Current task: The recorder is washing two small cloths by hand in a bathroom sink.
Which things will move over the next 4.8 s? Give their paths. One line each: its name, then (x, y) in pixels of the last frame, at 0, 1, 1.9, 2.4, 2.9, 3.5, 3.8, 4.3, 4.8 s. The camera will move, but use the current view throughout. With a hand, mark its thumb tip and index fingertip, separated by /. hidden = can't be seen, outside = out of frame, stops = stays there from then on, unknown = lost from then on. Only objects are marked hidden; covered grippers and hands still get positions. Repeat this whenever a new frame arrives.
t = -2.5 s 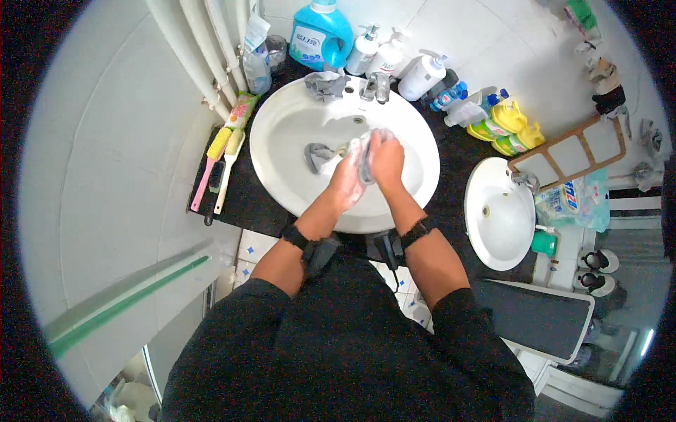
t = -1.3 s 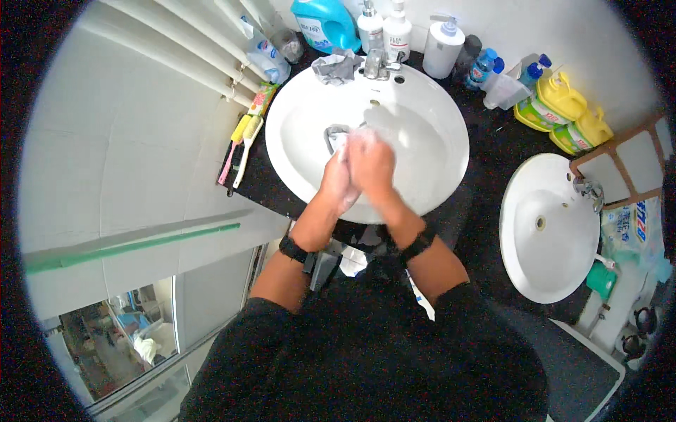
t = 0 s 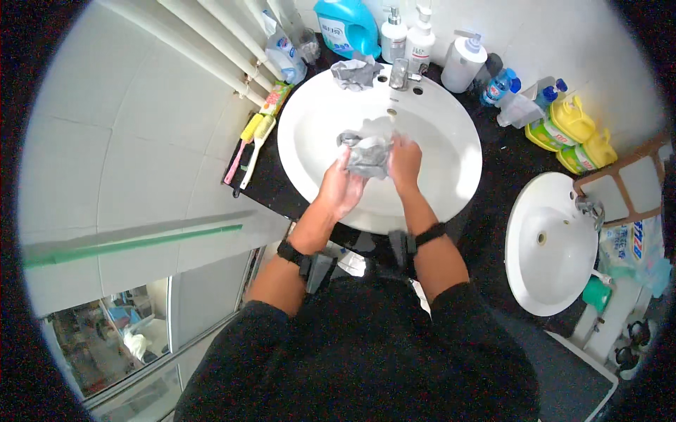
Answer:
small gray cloth: (369, 158) (361, 161) (362, 165) (367, 161) (362, 165) (367, 158) (376, 145) (388, 153) (393, 149)
left hand: (344, 146)/(365, 143) (363, 180)/(371, 171) (362, 176)/(366, 163) (361, 187)/(372, 166) (364, 175)/(374, 168) (353, 143)/(373, 138) (370, 149)/(384, 152) (402, 156)/(405, 142) (408, 176)/(412, 160)
right hand: (384, 138)/(385, 145) (357, 147)/(360, 147) (376, 144)/(378, 150) (370, 150)/(369, 158) (342, 182)/(347, 179) (362, 154)/(365, 135) (379, 142)/(375, 139) (396, 150)/(383, 140) (400, 152)/(388, 141)

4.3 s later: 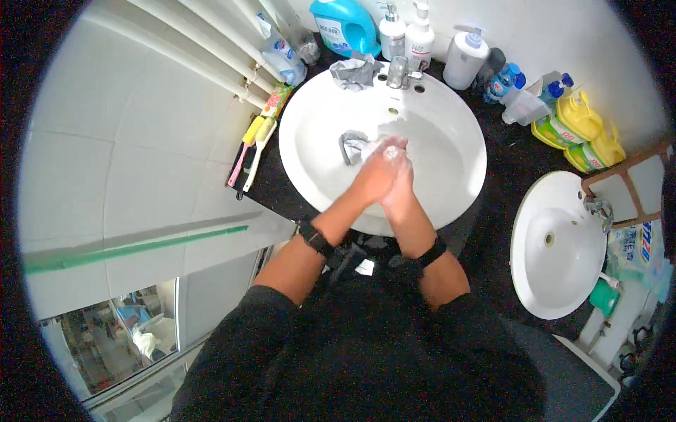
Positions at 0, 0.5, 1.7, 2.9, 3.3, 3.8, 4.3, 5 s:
small gray cloth: (389, 153) (395, 149) (386, 145) (371, 140) (375, 150) (379, 152) (373, 149) (372, 150)
left hand: (402, 157)/(405, 142) (410, 176)/(414, 159) (364, 130)/(380, 128) (381, 145)/(388, 142) (367, 141)/(390, 141) (365, 137)/(384, 135) (371, 144)/(388, 141) (364, 142)/(384, 141)
right hand: (397, 150)/(385, 140) (403, 152)/(390, 140) (409, 120)/(391, 120) (388, 126)/(392, 132) (384, 134)/(386, 148) (397, 136)/(395, 151) (378, 141)/(384, 151) (381, 140)/(384, 147)

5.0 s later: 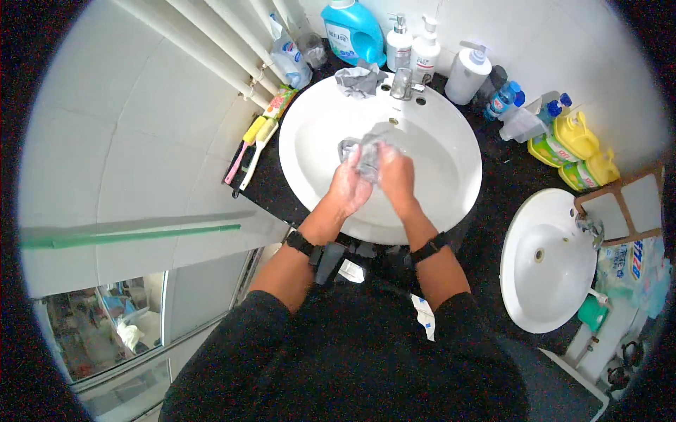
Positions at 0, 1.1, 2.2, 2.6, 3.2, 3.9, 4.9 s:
small gray cloth: (369, 158) (370, 160) (366, 172) (375, 166) (360, 158) (373, 193) (364, 148)
small gray and white cloth: (348, 150) (348, 150) (348, 150) (348, 150) (348, 150) (355, 167) (355, 156)
left hand: (361, 150)/(381, 150) (357, 153)/(365, 148) (350, 155)/(383, 157) (361, 161)/(380, 159) (351, 147)/(377, 155) (355, 162)/(356, 159) (368, 136)/(379, 141)
right hand: (378, 149)/(381, 157) (376, 155)/(381, 153) (373, 162)/(388, 156) (372, 162)/(384, 149) (353, 158)/(357, 150) (390, 178)/(388, 179) (351, 150)/(362, 124)

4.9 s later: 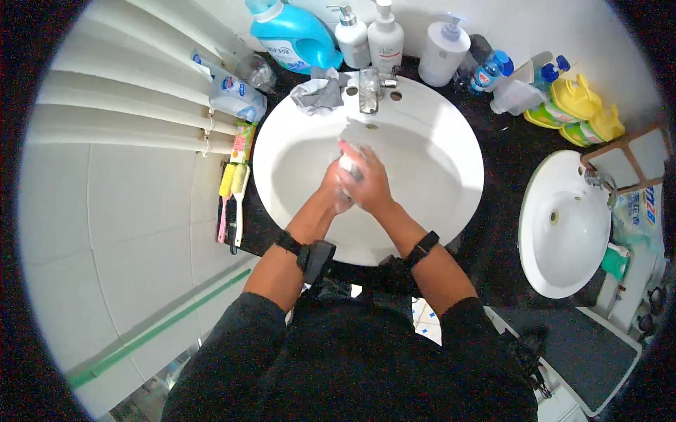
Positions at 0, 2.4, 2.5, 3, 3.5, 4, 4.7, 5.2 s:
small gray cloth: (352, 169) hidden hidden hidden hidden (396, 145) (389, 137) hidden
small gray and white cloth: (344, 181) hidden hidden hidden hidden (385, 156) (376, 150) hidden
left hand: (352, 152)/(366, 155) (369, 128)/(384, 133) (364, 129)/(382, 133) (366, 127)/(378, 136) (361, 132)/(364, 137) (379, 137)/(387, 139) (380, 123)/(391, 127) (373, 127)/(387, 135)
right hand: (338, 178)/(342, 145) (369, 127)/(374, 125) (365, 130)/(369, 128) (359, 136)/(363, 127) (362, 123)/(362, 133) (409, 125)/(396, 127) (380, 131)/(390, 122) (373, 124)/(374, 121)

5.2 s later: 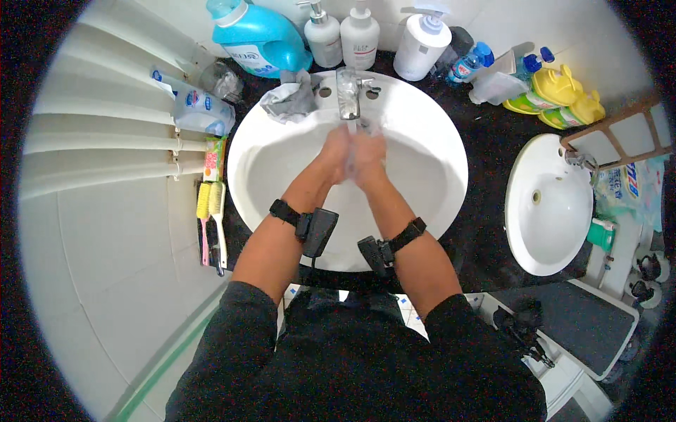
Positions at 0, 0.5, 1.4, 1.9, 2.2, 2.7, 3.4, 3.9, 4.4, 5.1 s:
small gray and white cloth: hidden hidden hidden hidden (359, 146) (353, 150) (344, 155) hidden hidden (332, 149)
left hand: (346, 128)/(361, 135) (342, 153)/(332, 145) (352, 127)/(362, 129) (344, 129)/(355, 130) (363, 111)/(375, 122) (322, 116)/(331, 123) (346, 142)/(350, 144) (338, 127)/(352, 133) (320, 124)/(346, 136) (329, 150)/(336, 151)
right hand: (345, 125)/(346, 121) (339, 134)/(331, 137) (353, 130)/(358, 134) (335, 132)/(343, 120) (350, 117)/(347, 112) (327, 123)/(328, 126) (365, 120)/(353, 124) (329, 146)/(338, 128) (318, 130)/(325, 134) (381, 118)/(365, 122)

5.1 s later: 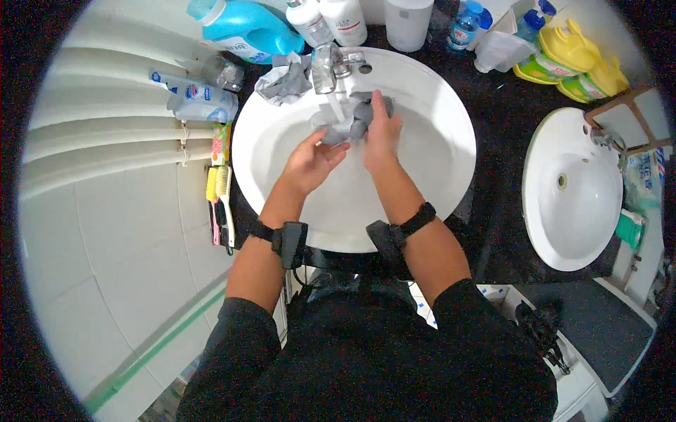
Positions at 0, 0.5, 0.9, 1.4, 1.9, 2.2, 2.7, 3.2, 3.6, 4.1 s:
small gray cloth: (362, 114) (380, 139) (368, 107) (409, 77) stops
small gray and white cloth: (334, 127) (323, 120) (351, 128) (336, 118) (329, 122) (340, 126) (339, 136) (338, 144) (328, 123) (352, 130)
left hand: (330, 128)/(339, 129) (304, 105)/(324, 97) (339, 99)/(362, 103) (329, 102)/(348, 102) (324, 101)/(350, 107) (342, 105)/(367, 113) (345, 108)/(362, 117) (329, 110)/(352, 121) (332, 120)/(341, 131) (318, 128)/(329, 129)
right hand: (380, 93)/(368, 99) (407, 110)/(394, 112) (385, 79)/(374, 83) (339, 106)/(354, 88) (328, 112)/(336, 113) (340, 108)/(344, 108) (341, 116)/(351, 118) (329, 116)/(332, 124) (332, 118)/(323, 126) (399, 105)/(369, 109)

